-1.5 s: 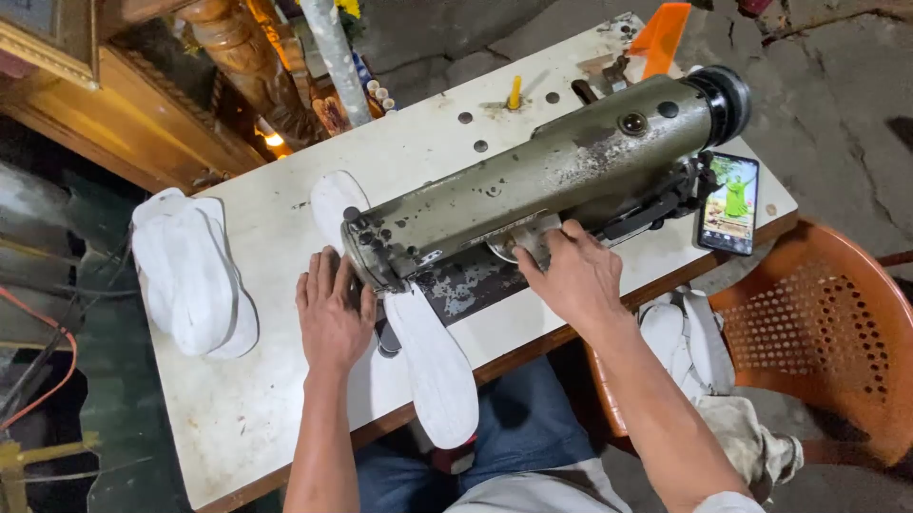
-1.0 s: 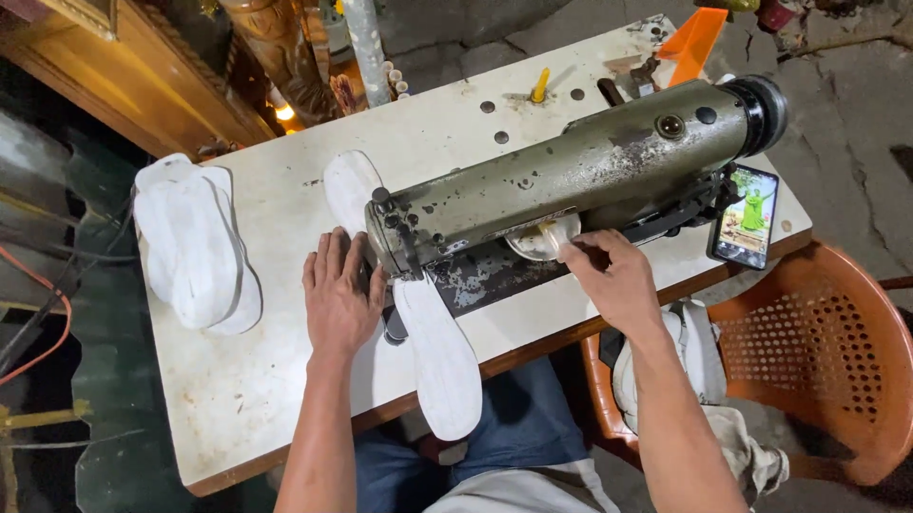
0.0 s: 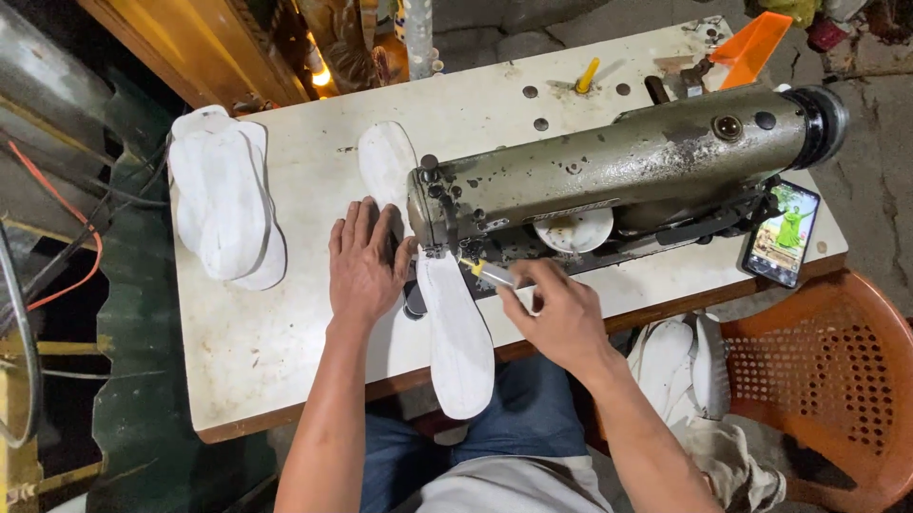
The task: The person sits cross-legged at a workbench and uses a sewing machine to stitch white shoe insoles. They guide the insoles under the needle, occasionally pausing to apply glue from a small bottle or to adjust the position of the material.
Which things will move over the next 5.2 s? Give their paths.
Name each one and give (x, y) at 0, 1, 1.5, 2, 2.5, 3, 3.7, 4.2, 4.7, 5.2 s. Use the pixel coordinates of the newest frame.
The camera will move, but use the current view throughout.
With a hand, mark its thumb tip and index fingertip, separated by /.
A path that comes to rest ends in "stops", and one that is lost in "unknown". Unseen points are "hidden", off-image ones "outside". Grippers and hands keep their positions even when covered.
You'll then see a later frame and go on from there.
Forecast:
small clear bottle with yellow nozzle: (494, 274) (468, 268) (469, 266) (474, 267) (471, 267) (484, 285) outside (903, 130) (883, 121) (876, 121)
right hand: (505, 288)/(513, 279) (470, 279)/(483, 269) (473, 279)/(482, 266) (477, 280)/(484, 267) (479, 279)/(483, 263) (501, 301)/(505, 279) outside (911, 151)/outside (880, 153)/outside (876, 151)/outside

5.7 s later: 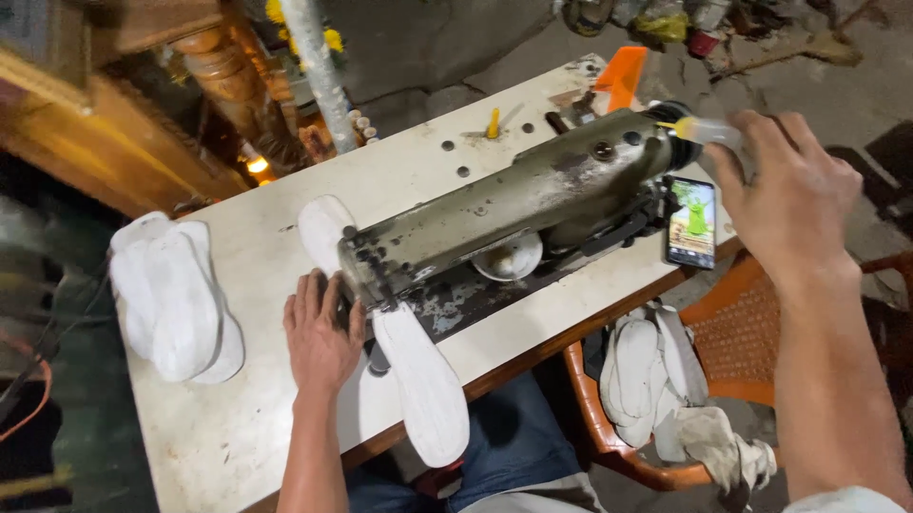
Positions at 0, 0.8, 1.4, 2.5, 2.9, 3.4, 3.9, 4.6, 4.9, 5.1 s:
small clear bottle with yellow nozzle: (705, 131) (432, 356) (363, 364) (335, 359) (375, 377) (471, 361) (521, 257) (508, 264) stops
white shoe insole: (424, 385) (424, 385) (424, 385) (427, 355) (420, 340) (426, 353) stops
left hand: (359, 304)/(336, 275) (350, 304)/(327, 277) (353, 405)/(344, 367) (343, 377)/(322, 361) (381, 399)/(365, 373) (446, 407)/(423, 369) (384, 379)/(372, 358) (386, 371)/(370, 356) (386, 374)/(370, 355) (383, 378)/(368, 358)
right hand: (709, 159)/(735, 114) (453, 378)/(446, 354) (374, 378)/(357, 371) (445, 359)/(441, 346) (431, 398)/(431, 363) (461, 379)/(464, 350) (514, 267)/(542, 276) (742, 443)/(786, 470) (752, 485)/(762, 484) (758, 469)/(763, 481)

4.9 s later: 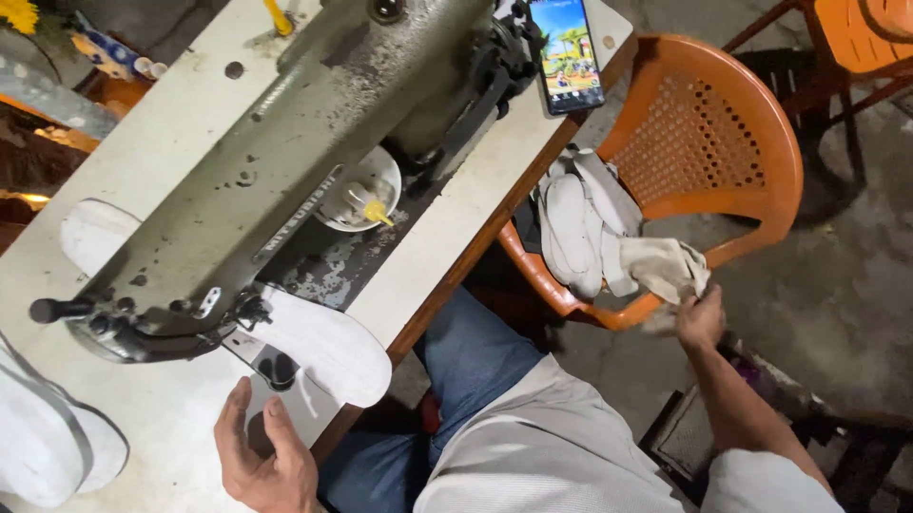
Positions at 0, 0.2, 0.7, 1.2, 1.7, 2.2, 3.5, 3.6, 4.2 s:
beige cloth rag: (665, 271) (665, 277) (484, 376) (626, 230) (701, 266) (667, 264) stops
left hand: (269, 403)/(242, 390) (270, 406)/(244, 393) (446, 433)/(404, 385) (456, 389)/(454, 381) (291, 425)/(294, 413) (338, 365)/(257, 346) (332, 373)/(267, 353) (327, 372)/(265, 357) (310, 372)/(268, 363)
right hand: (694, 297)/(703, 291) (696, 283)/(703, 289) (503, 360)/(497, 359) (668, 232)/(655, 238) (739, 286)/(739, 281) (743, 260)/(776, 277) outside outside outside

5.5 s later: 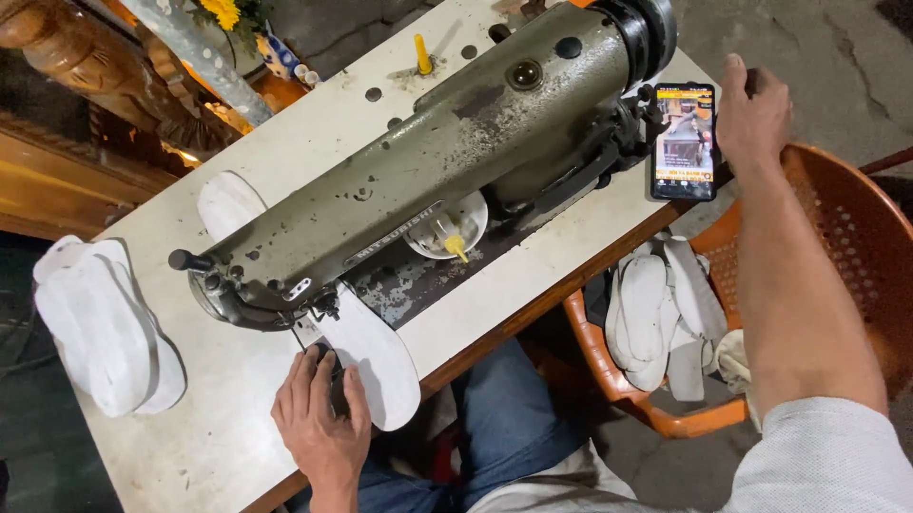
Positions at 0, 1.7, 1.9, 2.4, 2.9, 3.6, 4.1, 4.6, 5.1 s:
white shoe insole: (374, 356) (362, 368) (365, 367) (365, 367) (365, 367) (365, 367) (367, 356) (361, 359) (349, 361)
white shoe insole: (230, 205) (230, 205) (230, 205) (230, 205) (243, 294) (104, 361) stops
left hand: (348, 369)/(332, 357) (375, 389)/(336, 359) (333, 378)/(317, 347) (264, 344)/(263, 335) (230, 358)/(245, 342) (230, 400)/(215, 403) (427, 409)/(384, 370) (413, 409)/(379, 379) (394, 420)/(361, 388)
right hand: (733, 59)/(725, 100) (710, 28)/outside outside (453, 33)/outside (439, 32)/outside (457, 19)/outside outside outside outside/(617, 12)

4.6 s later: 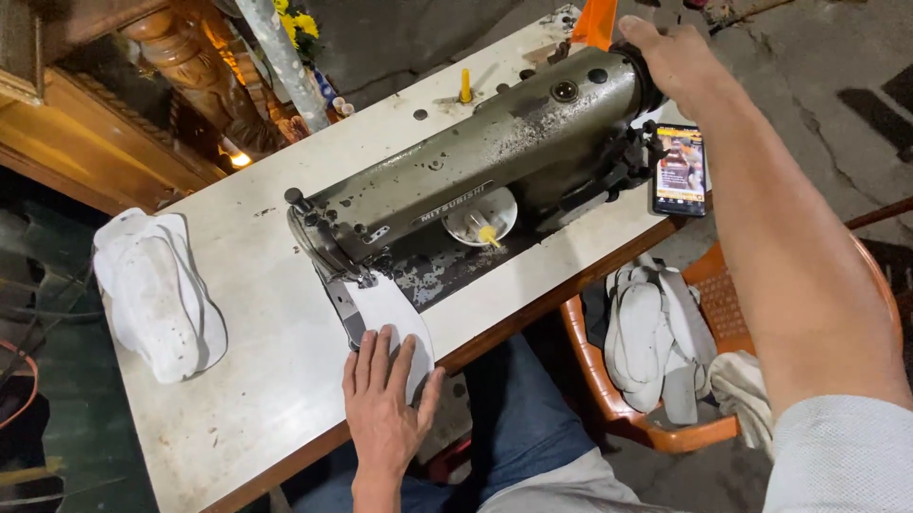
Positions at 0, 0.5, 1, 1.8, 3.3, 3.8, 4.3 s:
left hand: (440, 370)/(412, 340) (421, 379)/(395, 347) (418, 380)/(391, 348) (420, 390)/(379, 345) stops
right hand: (627, 24)/(667, 34) (616, 27)/(629, 53) (628, 25)/(649, 28) (647, 38)/(639, 47) (628, 31)/(637, 39) (650, 19)/(662, 12) (645, 20)/(645, 30)

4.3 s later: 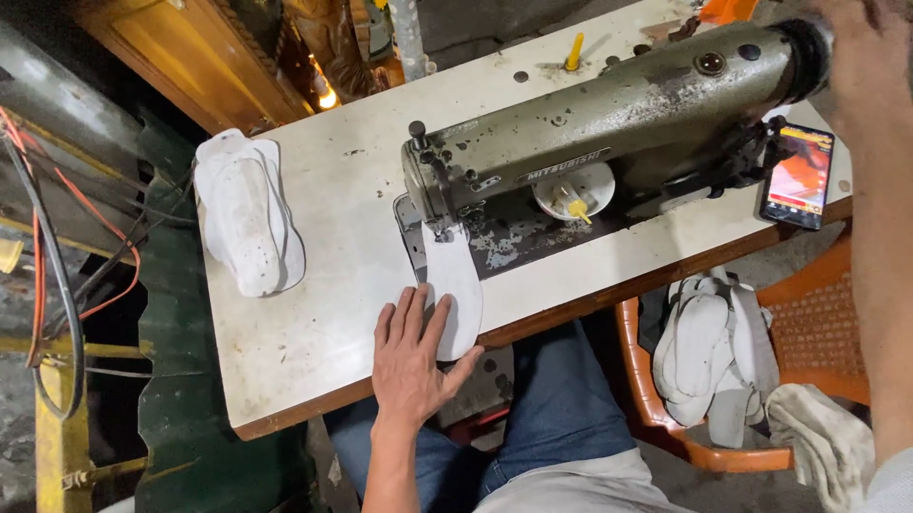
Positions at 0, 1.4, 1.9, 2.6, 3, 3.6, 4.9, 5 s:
white shoe insole: (452, 282) (455, 278) (455, 277) (461, 275) (458, 273) (448, 270) (438, 255) (438, 255)
black sewing machine handwheel: (807, 57) (808, 62) (798, 62) (828, 68) stops
left hand: (481, 345)/(447, 299) (482, 343)/(447, 297) (478, 340)/(446, 297) (472, 327)/(444, 293) (452, 322)/(431, 288) (444, 309)/(427, 273) (416, 246)/(417, 232) (417, 244)/(418, 230)
right hand: outside/(808, 10) outside/(815, 5) (812, 5)/(812, 24) (507, 314)/(501, 284) (480, 299)/(480, 261) (476, 296)/(476, 256) (470, 286)/(466, 264) (468, 289)/(465, 264)

